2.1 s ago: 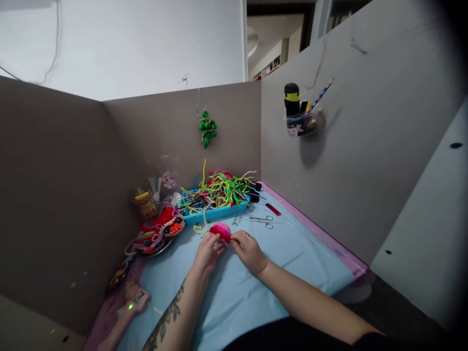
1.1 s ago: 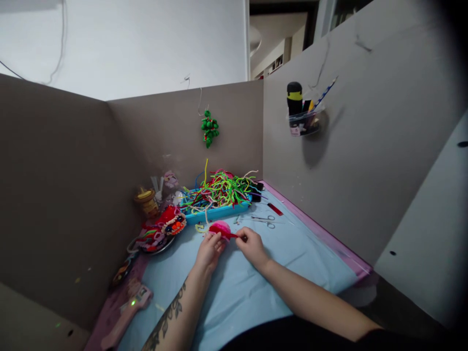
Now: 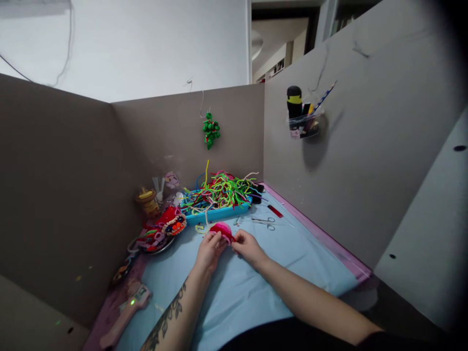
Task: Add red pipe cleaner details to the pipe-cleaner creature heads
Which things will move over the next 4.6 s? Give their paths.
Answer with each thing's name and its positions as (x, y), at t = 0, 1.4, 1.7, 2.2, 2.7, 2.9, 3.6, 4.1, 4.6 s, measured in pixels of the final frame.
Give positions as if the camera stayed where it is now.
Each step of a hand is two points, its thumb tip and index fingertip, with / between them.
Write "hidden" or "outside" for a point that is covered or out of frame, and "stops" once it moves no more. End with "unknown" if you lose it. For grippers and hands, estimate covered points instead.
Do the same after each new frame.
left hand: (222, 232)/(218, 236) (225, 237)/(223, 230) (226, 236)/(223, 235) (228, 237)/(225, 232) (228, 236)/(223, 229) (228, 236)/(224, 228) (231, 242)/(228, 243) (233, 245)/(233, 247) (232, 240)/(229, 241)

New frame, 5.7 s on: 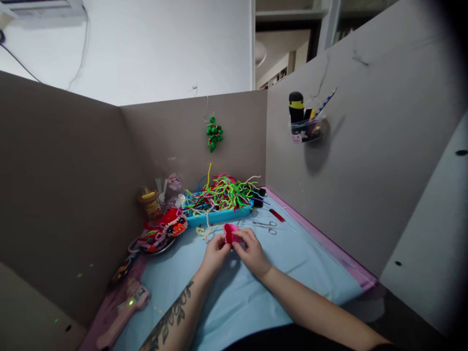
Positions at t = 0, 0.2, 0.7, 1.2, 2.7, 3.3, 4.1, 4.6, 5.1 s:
pink pipe-cleaner creature head: (232, 234) (233, 235) (238, 243) (230, 235) (222, 229) (237, 236) (240, 234) (239, 235) (225, 234)
red pipe cleaner: (229, 235) (232, 235) (239, 239) (225, 232) (221, 239) (233, 246) (235, 243) (234, 245) (225, 244)
left hand: (234, 245)/(234, 240) (237, 247)/(236, 245) (239, 250)/(240, 245) (228, 237)/(229, 229) (220, 235)/(217, 225) (232, 246)/(233, 228) (236, 247)/(237, 245) (234, 242)/(238, 239) (220, 231)/(221, 229)
right hand: (236, 242)/(232, 236) (236, 242)/(232, 242) (249, 235)/(246, 235) (235, 244)/(232, 230) (230, 248)/(228, 251) (236, 242)/(239, 222) (237, 237)/(241, 225) (235, 237)/(240, 224) (234, 240)/(238, 232)

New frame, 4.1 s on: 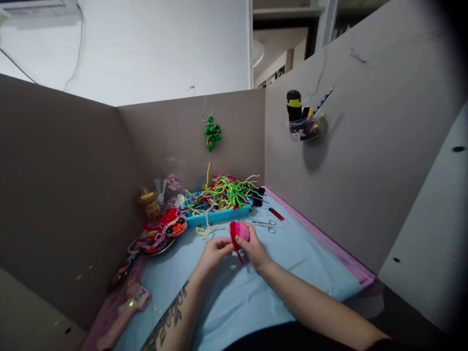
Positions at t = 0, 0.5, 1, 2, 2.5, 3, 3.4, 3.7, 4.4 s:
pink pipe-cleaner creature head: (240, 233) (239, 234) (224, 233) (221, 234) (227, 232) (226, 231) (227, 235) stops
red pipe cleaner: (235, 243) (233, 244) (224, 243) (224, 238) (224, 239) (223, 237) (225, 235) stops
left hand: (236, 246)/(237, 244) (234, 242)/(237, 238) (219, 231)/(221, 229) (230, 243)/(226, 232) (233, 246)/(230, 231) (230, 241)/(228, 231) (228, 238)/(229, 234) (233, 242)/(231, 234) (233, 243)/(229, 232)
right hand: (237, 236)/(241, 224) (235, 237)/(239, 224) (234, 240)/(237, 232) (233, 243)/(234, 250) stops

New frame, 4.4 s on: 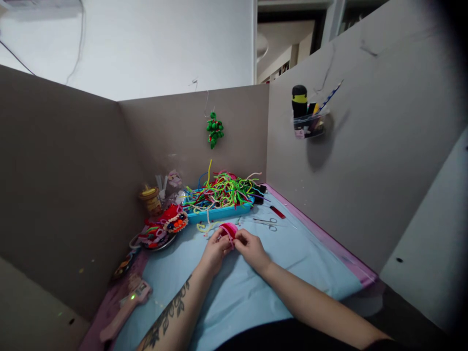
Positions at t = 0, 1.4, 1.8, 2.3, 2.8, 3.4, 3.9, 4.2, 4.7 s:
left hand: (233, 240)/(230, 229) (235, 242)/(230, 228) (233, 239)/(227, 226) (232, 240)/(230, 232) (230, 242)/(231, 234) (235, 244)/(232, 229) (235, 241)/(225, 225) (235, 241)/(224, 224) (235, 238)/(222, 223)

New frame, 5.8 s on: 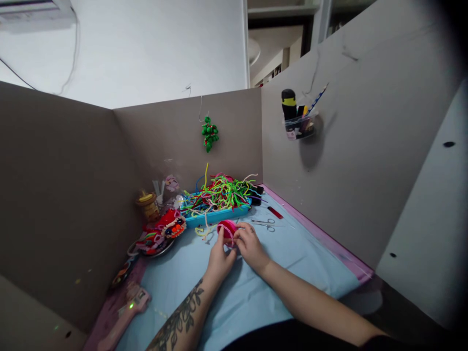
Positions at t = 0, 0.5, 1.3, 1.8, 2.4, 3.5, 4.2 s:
pink pipe-cleaner creature head: (228, 232) (229, 237) (230, 242) (232, 252) (233, 255) (234, 256) (233, 233)
red pipe cleaner: (228, 227) (229, 230) (229, 236) (230, 244) (232, 247) (233, 249) (228, 233)
left hand: (235, 249)/(224, 226) (232, 252)/(230, 230) (227, 240)/(228, 243) (229, 244)/(230, 245) (228, 247)/(226, 246) (237, 249)/(229, 245) (222, 238)/(229, 235)
right hand: (239, 238)/(234, 242) (239, 237)/(237, 239) (238, 237)/(233, 236) (234, 241)/(236, 244) (231, 246)/(238, 246) (232, 249)/(234, 253) (234, 242)/(233, 222)

